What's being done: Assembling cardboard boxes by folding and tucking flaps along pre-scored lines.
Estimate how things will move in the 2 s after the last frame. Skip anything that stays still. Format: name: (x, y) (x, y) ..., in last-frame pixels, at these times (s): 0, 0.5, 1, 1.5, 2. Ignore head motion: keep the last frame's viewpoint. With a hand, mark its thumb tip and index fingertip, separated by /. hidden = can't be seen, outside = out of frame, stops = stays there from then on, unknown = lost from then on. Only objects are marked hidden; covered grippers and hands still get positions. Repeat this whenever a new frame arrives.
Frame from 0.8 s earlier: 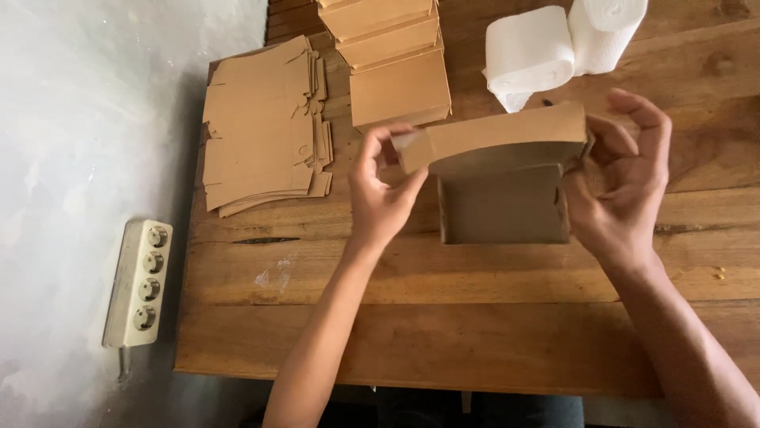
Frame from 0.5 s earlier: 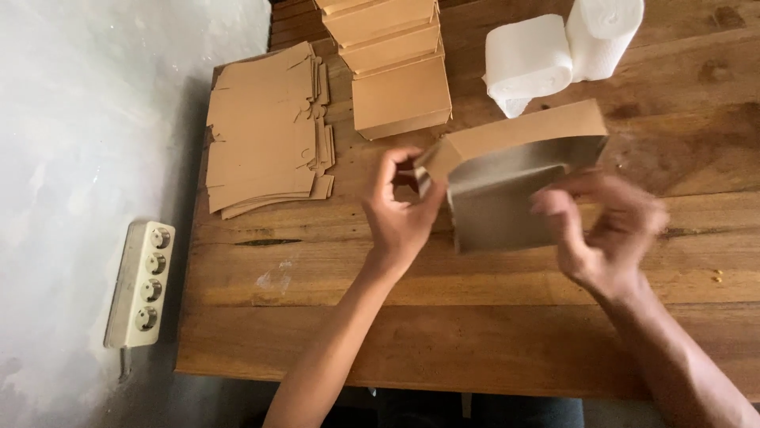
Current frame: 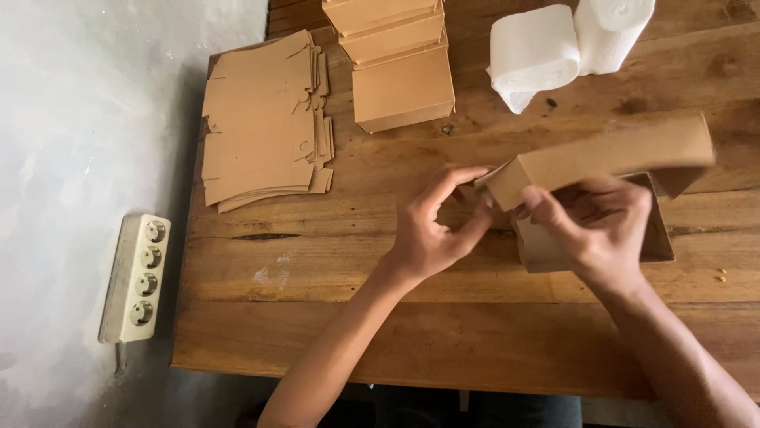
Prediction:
partly folded brown cardboard box: (594, 190) (566, 157) (564, 163) (566, 165) (569, 170)
left hand: (488, 201)/(489, 173) (487, 189)/(487, 187) (492, 192)/(488, 188) (493, 192)/(492, 184) (506, 200)/(488, 179)
right hand: (525, 194)/(535, 206) (532, 187)/(533, 180) (518, 196)/(530, 194) (518, 198)/(534, 205) (521, 194)/(525, 182)

